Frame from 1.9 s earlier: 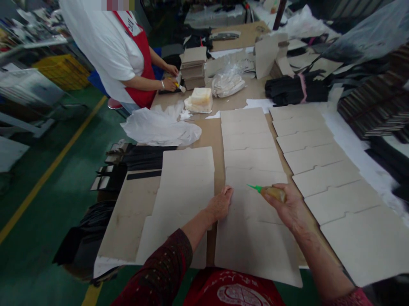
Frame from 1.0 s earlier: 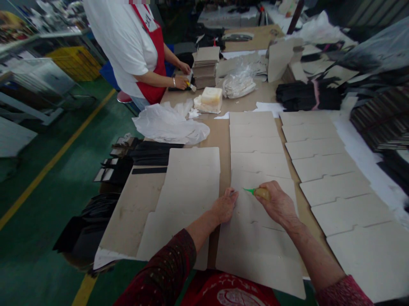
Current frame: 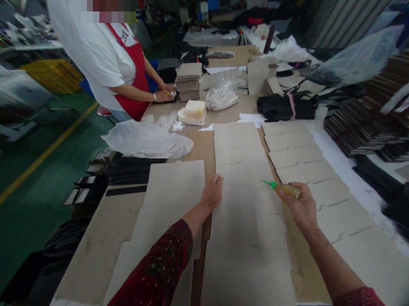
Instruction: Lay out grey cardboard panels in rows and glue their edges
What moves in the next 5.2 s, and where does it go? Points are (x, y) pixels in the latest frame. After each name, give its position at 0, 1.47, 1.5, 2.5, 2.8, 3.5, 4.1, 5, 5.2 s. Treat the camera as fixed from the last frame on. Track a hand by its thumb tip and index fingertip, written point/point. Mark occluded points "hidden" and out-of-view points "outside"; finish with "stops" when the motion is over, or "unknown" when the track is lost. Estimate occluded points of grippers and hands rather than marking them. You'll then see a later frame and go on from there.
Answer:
glue bottle with green nozzle: (287, 190) (281, 178) (282, 178) (241, 179) (243, 180) (278, 159) (270, 156) (250, 155) (242, 156)
right hand: (280, 189)/(289, 186) (275, 177)/(280, 174) (276, 177)/(281, 174) (238, 179)/(239, 177) (240, 181)/(241, 178) (272, 159)/(279, 156) (267, 156)/(269, 153) (245, 156)/(250, 152) (237, 158)/(241, 154)

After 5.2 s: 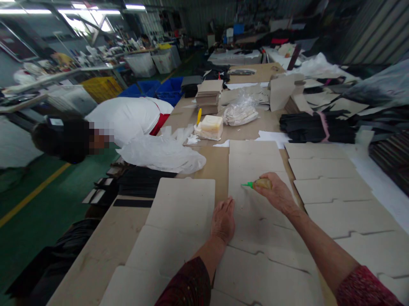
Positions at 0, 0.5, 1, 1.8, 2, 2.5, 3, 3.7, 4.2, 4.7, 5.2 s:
glue bottle with green nozzle: (261, 184) (252, 181) (255, 184) (301, 168) (294, 166) (287, 162) (288, 162) (253, 160) (251, 159) (249, 151) (247, 145)
left hand: (229, 213)/(234, 201) (228, 213)/(234, 201) (229, 213)/(235, 201) (228, 184)/(234, 172) stops
right hand: (255, 186)/(260, 181) (249, 183)/(251, 179) (250, 186)/(254, 181) (293, 169)/(301, 166) (287, 167)/(293, 163) (284, 164)/(286, 160) (283, 164)/(288, 160) (250, 164)/(252, 158) (249, 162)/(250, 157) unknown

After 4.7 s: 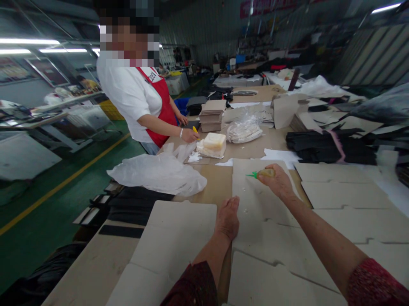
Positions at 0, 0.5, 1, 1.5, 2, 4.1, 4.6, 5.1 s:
glue bottle with green nozzle: (256, 173) (254, 165) (251, 163) (269, 158) (291, 167) hidden hidden hidden
left hand: (232, 211)/(239, 198) (232, 211)/(239, 198) (232, 212)/(238, 198) (231, 211)/(238, 198) (231, 210)/(237, 197) (330, 296)/(320, 266) unknown

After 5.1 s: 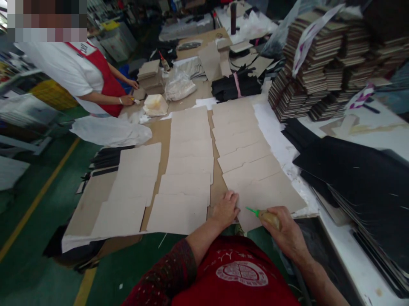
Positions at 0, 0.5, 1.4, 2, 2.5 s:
glue bottle with green nozzle: (269, 219) (269, 215) (309, 211) (306, 203) (308, 203)
right hand: (264, 220)/(267, 213) (265, 215)/(264, 211) (302, 209)/(310, 205) (301, 200)/(304, 198) (302, 201)/(305, 198)

